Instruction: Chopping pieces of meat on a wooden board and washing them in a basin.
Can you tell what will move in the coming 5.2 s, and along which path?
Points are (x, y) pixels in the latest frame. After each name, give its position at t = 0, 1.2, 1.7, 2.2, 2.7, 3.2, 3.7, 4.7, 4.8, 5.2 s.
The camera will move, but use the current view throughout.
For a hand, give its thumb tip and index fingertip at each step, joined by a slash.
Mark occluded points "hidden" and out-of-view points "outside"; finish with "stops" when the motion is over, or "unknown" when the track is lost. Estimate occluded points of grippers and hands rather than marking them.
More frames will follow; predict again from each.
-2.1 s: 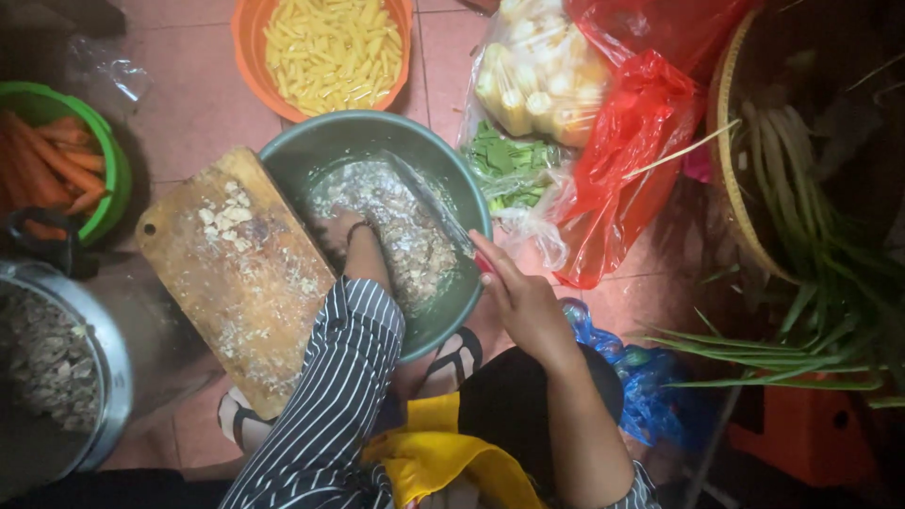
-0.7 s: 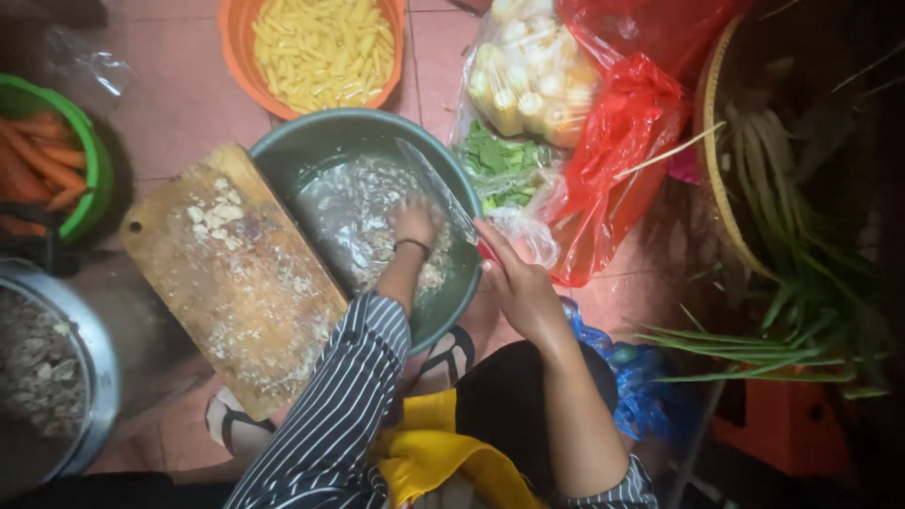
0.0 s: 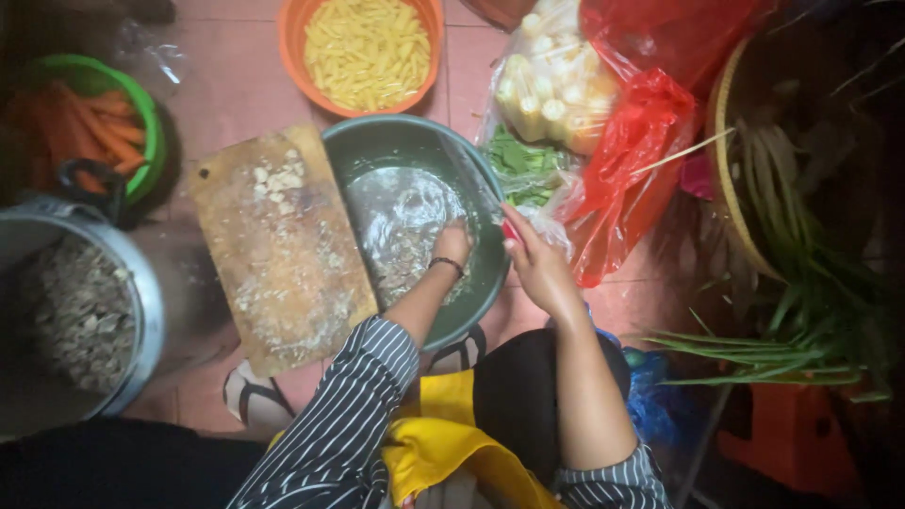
knife with red handle: (484, 189) (416, 309) (440, 282) (490, 218) (484, 204) (484, 202) (488, 213) (492, 205) (488, 206) (485, 197)
handful of meat pieces: (454, 235) (325, 243) (325, 243) (325, 243) (325, 243) (325, 243) hidden hidden hidden hidden
handful of meat pieces: hidden hidden hidden hidden (423, 256) (439, 242) (301, 220) (305, 244) stops
handful of meat pieces: hidden hidden hidden hidden hidden hidden (443, 243) (443, 243) (443, 243) (455, 221)
left hand: (468, 235)/(462, 222) (233, 264)/(240, 268) (271, 234)/(243, 229) (412, 251)/(390, 243) (445, 269)/(440, 242) (464, 263)/(454, 237) (326, 241)/(320, 216) (426, 261)/(393, 254) (411, 241)/(383, 240) (486, 232)/(462, 205)
right hand: (507, 244)/(506, 202) (461, 330)/(438, 302) (480, 315)/(462, 285) (521, 264)/(517, 229) (511, 253)/(507, 212) (511, 254)/(508, 214) (517, 262)/(515, 222) (521, 255)/(517, 217) (516, 255)/(512, 215) (513, 245)/(508, 205)

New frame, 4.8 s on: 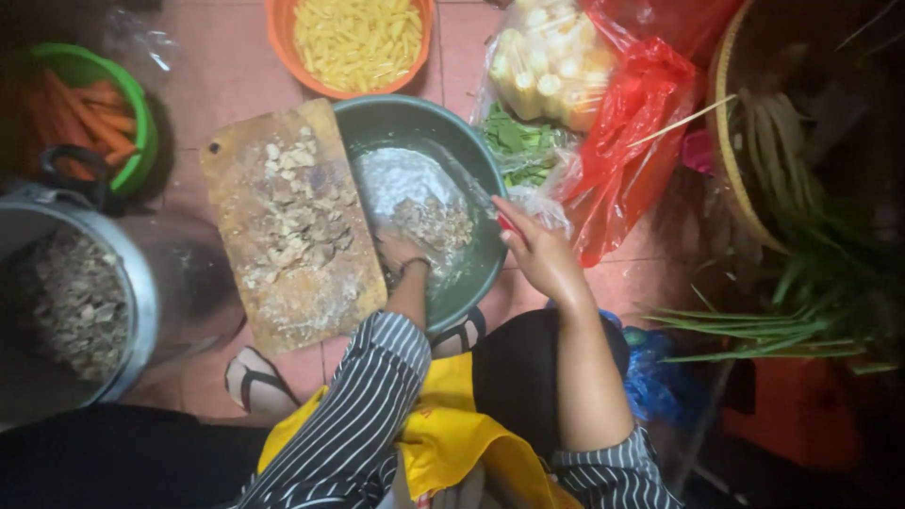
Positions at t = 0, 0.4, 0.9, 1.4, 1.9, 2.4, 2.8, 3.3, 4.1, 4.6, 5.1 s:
knife with red handle: (475, 188) (472, 179) (468, 178) (477, 182) (480, 197) (485, 195) (493, 190) (479, 182) (491, 188) (487, 180) (488, 168)
handful of meat pieces: (436, 226) (446, 207) (445, 199) (449, 213) (273, 186) (283, 188) (283, 188) (283, 188) hidden hidden hidden
left hand: (404, 231)/(377, 230) (478, 219)/(454, 193) (460, 214)/(456, 208) (466, 220)/(470, 204) (308, 204)/(295, 173) (390, 181)/(380, 160) (453, 194)/(437, 165) (470, 249)/(462, 231) (434, 232)/(443, 223) (325, 227)/(311, 184) (446, 199)/(410, 181)
right hand: (504, 236)/(498, 197) (501, 226)/(494, 186) (497, 226)/(492, 186) (505, 231)/(499, 192) (506, 240)/(502, 201) (512, 240)/(507, 199) (520, 232)/(515, 195) (510, 226)/(502, 186) (519, 232)/(512, 194) (516, 226)/(511, 187) (518, 216)/(512, 178)

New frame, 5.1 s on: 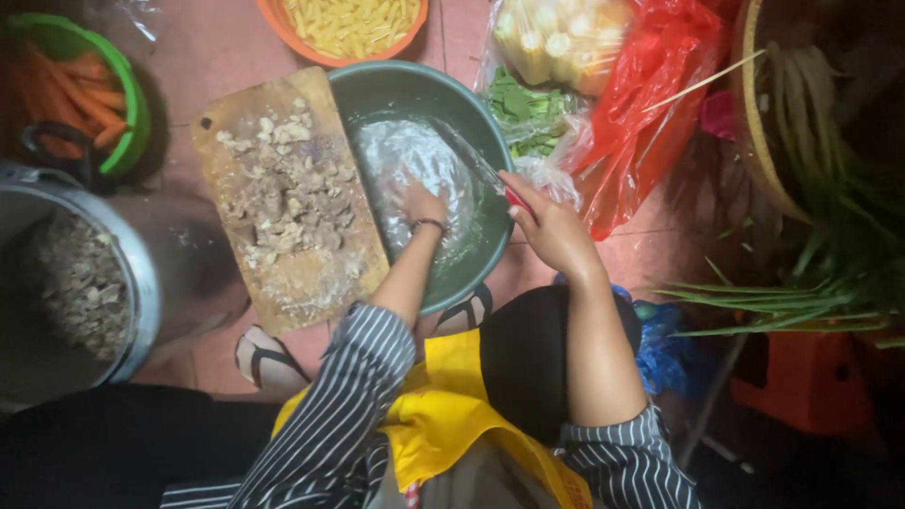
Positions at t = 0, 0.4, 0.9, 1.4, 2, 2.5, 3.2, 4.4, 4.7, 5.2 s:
knife with red handle: (478, 161) (474, 159) (472, 154) (474, 160) (477, 160) (477, 162) (488, 173) (503, 181) (501, 198) (459, 230)
left hand: (439, 189)/(402, 171) (398, 187)/(379, 190) (454, 183)/(448, 165) (406, 226)/(398, 232) (447, 201)/(439, 190) (469, 193)/(464, 184) (420, 203)/(420, 203) (468, 225)/(464, 220) (242, 235)/(241, 230) (119, 300)/(71, 298)
right hand: (509, 211)/(503, 171) (508, 208)/(500, 168) (505, 204)/(497, 163) (507, 209)/(498, 168) (511, 208)/(504, 168) (508, 210)/(501, 169) (516, 218)/(512, 179) (525, 227)/(521, 187) (527, 238)/(522, 198) (494, 274)/(486, 236)

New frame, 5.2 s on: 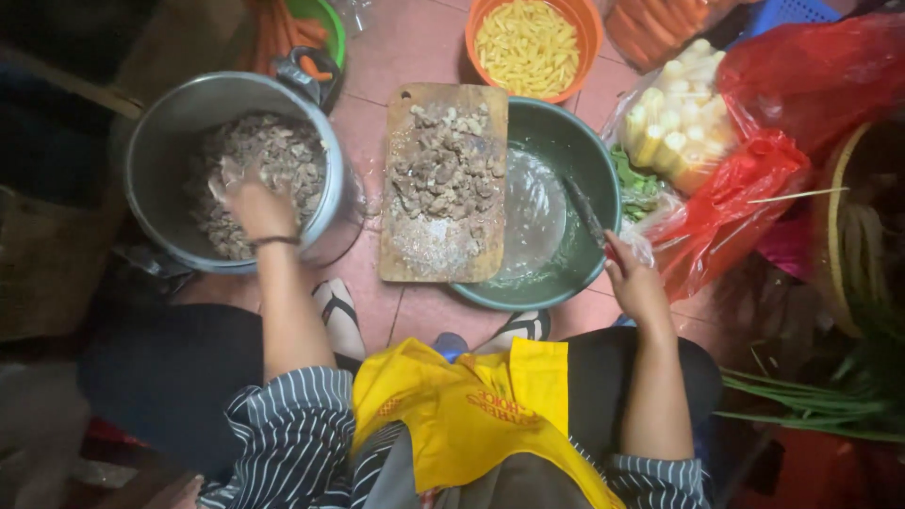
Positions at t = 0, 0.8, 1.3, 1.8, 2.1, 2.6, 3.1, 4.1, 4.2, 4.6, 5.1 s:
knife with red handle: (590, 219) (440, 246) (450, 261) (448, 255) (456, 271) (457, 272) (456, 269) (460, 269) (460, 259) (464, 272) (461, 269)
small chunk of meat: hidden (392, 215) (417, 229) (422, 225) (425, 236) (431, 231) (427, 228) (433, 226) (429, 221) stops
left hand: (287, 182)/(261, 163) (408, 236)/(405, 224) (426, 244)/(425, 235) (432, 241)/(427, 236) (430, 242)/(417, 239) (434, 236)/(428, 233) (426, 234)/(424, 229) (440, 242)/(436, 236) (435, 238)/(432, 233) (434, 240)/(431, 234) (432, 233)/(428, 225)
right hand: (607, 263)/(611, 230) (472, 291)/(478, 281) (477, 313)/(487, 307) (467, 304)/(478, 295) (476, 319)/(484, 314) (475, 324)/(484, 317) (470, 316)/(482, 310) (478, 316)/(486, 309) (475, 303)/(488, 297) (485, 316)/(495, 310) (476, 309)/(482, 305)

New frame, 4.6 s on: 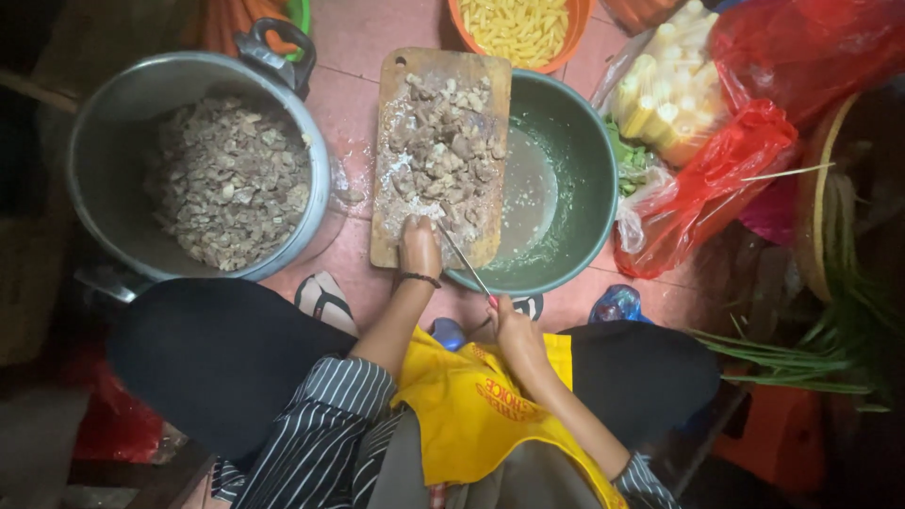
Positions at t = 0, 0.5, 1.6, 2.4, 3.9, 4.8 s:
knife with red handle: (467, 264) (462, 262) (516, 247) (497, 234) (453, 257) (490, 250)
left hand: (432, 232)/(428, 226) (428, 224)/(424, 216) (318, 168)/(278, 145) (357, 215)/(357, 205) (425, 230)/(422, 224) (402, 212)/(400, 207)
right hand: (490, 309)/(499, 302) (480, 302)/(485, 297) (526, 296)/(527, 295) (508, 284)/(511, 277) (478, 310)/(470, 275) (506, 309)/(510, 276)

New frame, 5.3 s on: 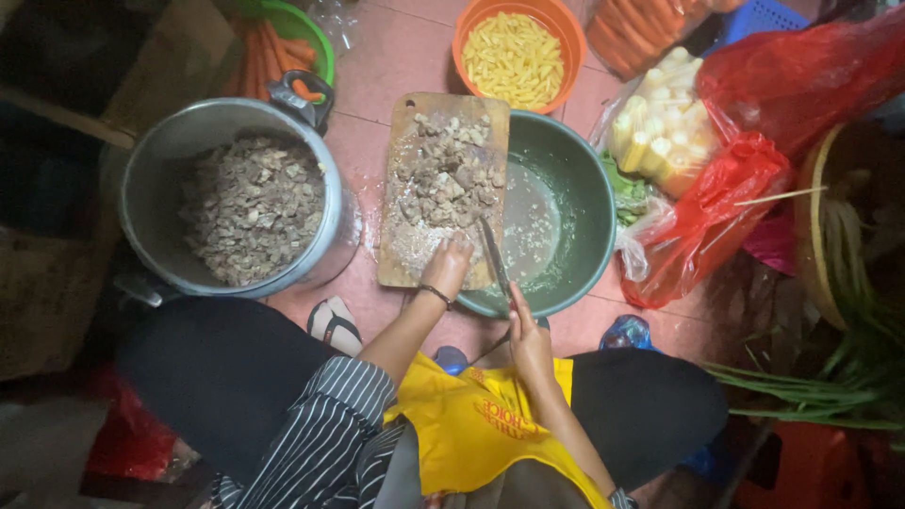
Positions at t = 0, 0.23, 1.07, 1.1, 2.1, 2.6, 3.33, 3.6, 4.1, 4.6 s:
knife with red handle: (498, 264) (496, 261) (482, 266) (481, 265) (463, 258) (462, 264) (456, 248) (480, 267) (517, 254) (505, 257)
small chunk of meat: (458, 238) (447, 233) (436, 238) (437, 237) (433, 229) (432, 229) (438, 231) (440, 227) hidden hidden
left hand: (463, 261)/(470, 249) (448, 245)/(453, 235) (431, 246)/(433, 235) (437, 252)/(437, 238) (446, 247)/(440, 234) (441, 244)/(435, 230) (442, 246)/(440, 232) (445, 242)/(446, 225) (412, 208)/(416, 210) (391, 169)/(398, 162)
right hand: (512, 313)/(514, 284) (514, 312)/(517, 283) (503, 314)/(504, 284) (502, 313)/(503, 284) (478, 301)/(475, 270) (486, 320)/(482, 288) (473, 295)/(472, 264) (495, 323)/(493, 289) (525, 308)/(532, 277) (519, 311)/(526, 280)

